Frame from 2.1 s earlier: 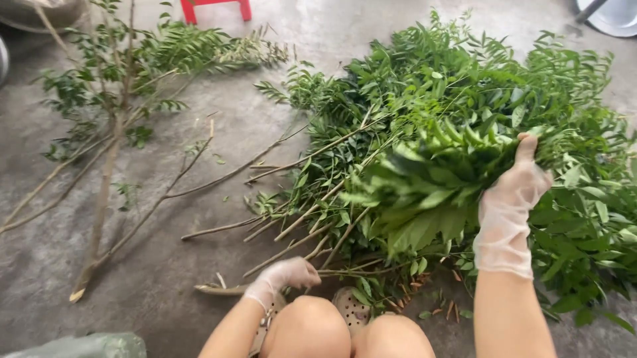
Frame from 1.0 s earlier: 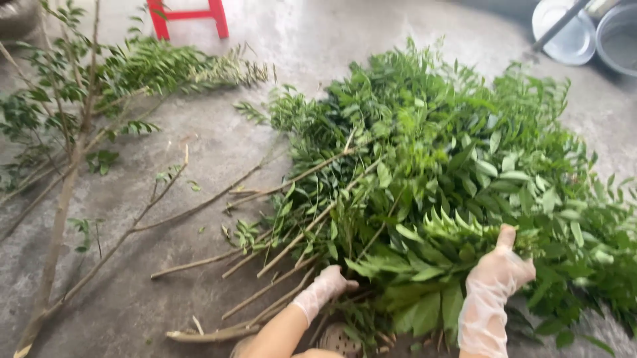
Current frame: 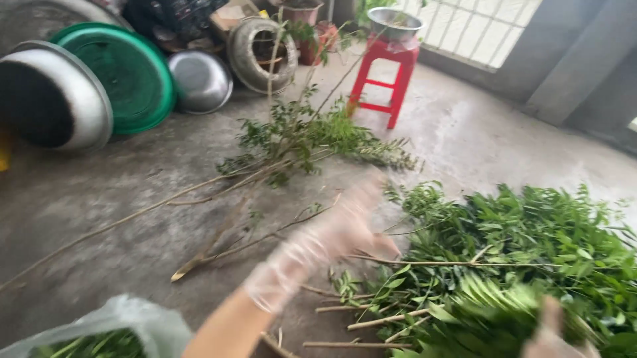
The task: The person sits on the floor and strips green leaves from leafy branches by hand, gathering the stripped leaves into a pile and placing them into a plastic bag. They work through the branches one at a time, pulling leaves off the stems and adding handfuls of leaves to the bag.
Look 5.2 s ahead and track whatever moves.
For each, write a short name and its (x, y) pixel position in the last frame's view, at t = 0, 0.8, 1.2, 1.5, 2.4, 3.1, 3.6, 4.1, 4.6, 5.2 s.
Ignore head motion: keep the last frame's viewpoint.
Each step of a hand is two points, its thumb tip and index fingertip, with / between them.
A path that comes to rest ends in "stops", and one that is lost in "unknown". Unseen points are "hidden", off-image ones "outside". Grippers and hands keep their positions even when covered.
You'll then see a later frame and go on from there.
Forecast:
bunch of stripped green leaves: hidden (47, 319) outside outside outside outside outside outside outside outside
translucent plastic bag: (105, 333) (105, 333) outside outside outside outside outside outside outside outside
left hand: (390, 235)/(376, 172) (51, 277)/outside outside outside/(80, 354) (122, 351)/(119, 342) (119, 345)/(115, 332) outside/(82, 342) outside/(126, 353) (149, 321)/(155, 325) (214, 276)/(204, 280)

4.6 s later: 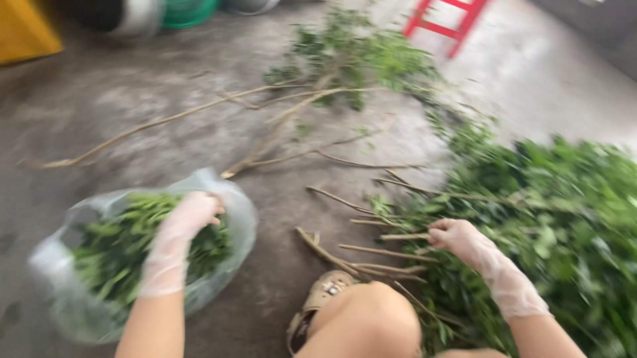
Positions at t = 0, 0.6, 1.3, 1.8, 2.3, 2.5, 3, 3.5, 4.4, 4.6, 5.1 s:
forked branch with light green leaves: (478, 197) (478, 197) (493, 206) (525, 200) (597, 183) (587, 221) (572, 293) (569, 300) (553, 285) (544, 279) (577, 285)
left hand: (219, 205)/(222, 210) (274, 176)/(263, 179) (463, 201)/(451, 200) (515, 195)/(505, 195) (604, 205)/(597, 214) (566, 241)/(571, 233) (502, 293)/(504, 297) (578, 306)/(572, 302) (570, 293)/(574, 294) (561, 283)/(566, 284) (580, 296)/(584, 301)
right hand: (429, 234)/(429, 230) (505, 303)/(494, 301) (514, 286)/(498, 284) (516, 307)/(501, 301) (615, 316)/(592, 302) outside/(619, 325) (606, 319)/outside (562, 308)/(557, 299) (516, 311)/(515, 313) (521, 330)/(524, 332) outside

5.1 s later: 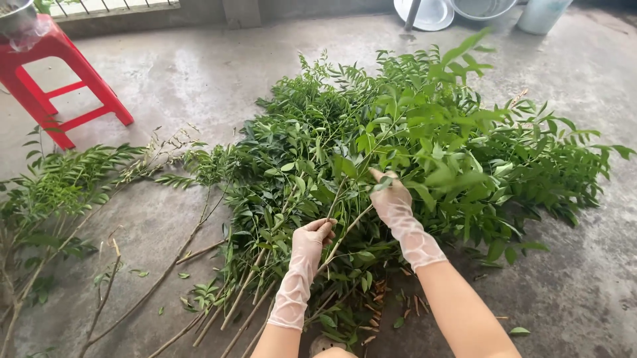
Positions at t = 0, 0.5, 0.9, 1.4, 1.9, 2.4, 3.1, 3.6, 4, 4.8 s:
forked branch with light green leaves: (340, 194) (336, 203) (333, 201) (330, 203) (331, 201) (329, 203) (335, 187) (314, 193) (310, 193) (322, 200)
left hand: (330, 223)/(335, 222) (316, 226)/(305, 221) (356, 234)/(347, 221) (316, 224)/(314, 222) (345, 233)/(342, 228) (275, 210)/(271, 209) (338, 193)/(332, 192) (311, 187)/(307, 188) (309, 189)/(301, 185) (319, 211)/(319, 202)
right hand: (371, 187)/(373, 176) (358, 206)/(359, 212) (349, 210)/(354, 215) (347, 213)/(353, 217) (346, 214)/(351, 219) (345, 214)/(348, 217) (348, 201)/(345, 196) (316, 243)/(318, 240) (336, 238)/(346, 217) (310, 207)/(307, 198)

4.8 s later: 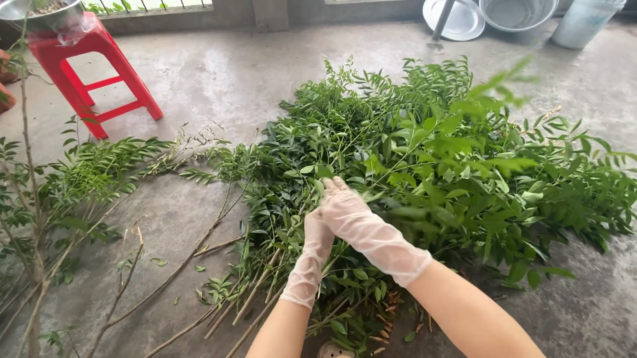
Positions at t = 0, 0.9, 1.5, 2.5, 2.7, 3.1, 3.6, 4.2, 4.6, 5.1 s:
forked branch with light green leaves: (343, 204) (344, 200) (352, 207) (352, 202) (350, 204) (344, 202) (349, 203) (339, 200) (333, 207) (331, 193)
handful of green leaf sprigs: hidden hidden hidden (351, 275) (425, 246) (376, 281) (380, 264) (360, 258) (396, 248) (380, 269)
left hand: (339, 214)/(340, 206) (337, 213)/(338, 215) (347, 217)/(347, 218) (346, 216)/(347, 219) (342, 216)/(343, 220) (339, 212)/(342, 218) (344, 213)/(345, 219) (338, 210)/(339, 211) (330, 220)/(329, 218) (329, 205)/(329, 204)
right hand: (332, 210)/(329, 201) (347, 218)/(346, 212) (341, 264)/(340, 273) (364, 211)/(366, 214) (365, 222)/(369, 223) (364, 217)/(364, 218) (363, 209)/(365, 207) (358, 209)/(352, 208) (332, 241)/(328, 242) (335, 283)/(335, 288)

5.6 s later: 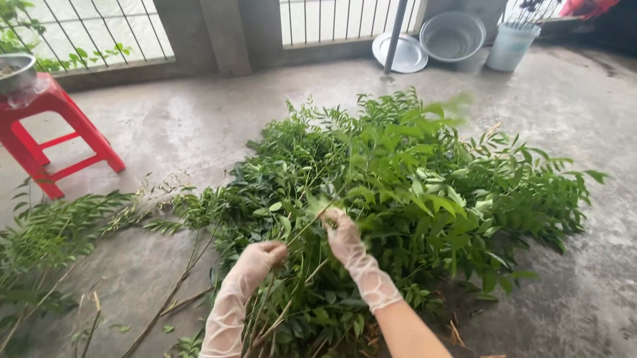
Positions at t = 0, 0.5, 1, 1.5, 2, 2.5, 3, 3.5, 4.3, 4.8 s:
forked branch with light green leaves: (294, 239) (309, 202) (301, 204) (312, 258) (309, 266) (316, 272) outside stops
long forked branch with dark green leaves: hidden hidden hidden hidden hidden hidden hidden (327, 341) (338, 268) (280, 227)
handful of green leaf sprigs: (363, 254) (341, 295) (386, 243) (440, 162) (444, 205) (445, 265) (445, 276) (394, 316) (426, 269) (418, 254)
left hand: (288, 243)/(290, 241) (314, 179)/(315, 183) (313, 181)/(316, 185) (336, 209)/(336, 205) (335, 217)/(335, 211) (347, 239)/(348, 231) (290, 198)/(281, 181) outside (336, 286)/(334, 274) (269, 261)/(272, 251)
right hand: (326, 222)/(316, 215) (306, 260)/(304, 253) (328, 228)/(319, 238) (364, 195)/(352, 189) (363, 204)/(353, 198) (367, 236)/(369, 243) (439, 199)/(435, 200) (380, 253)/(378, 253) (366, 278)/(346, 263) (426, 204)/(419, 189)

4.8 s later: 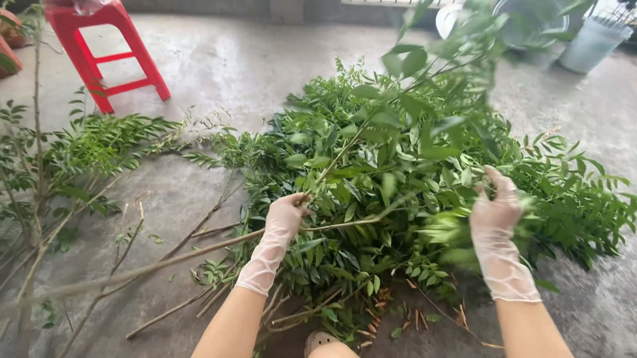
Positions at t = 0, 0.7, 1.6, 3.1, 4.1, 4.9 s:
long forked branch with dark green leaves: (323, 179) (331, 178) (312, 162) (298, 177) (318, 193) (338, 170)
handful of green leaf sprigs: (458, 231) (382, 228) (393, 171) (325, 251) (371, 225) (398, 225)
left hand: (308, 208)/(311, 200) (309, 205)/(318, 199) (283, 180)/(290, 169) (300, 184)/(303, 184) (316, 209)/(316, 210) (319, 211)/(320, 207)
right hand: (479, 185)/(477, 168) (319, 203)/(317, 200) (310, 169)/(312, 166) (302, 185)/(311, 176) (359, 171)/(358, 160) (324, 188)/(329, 182)

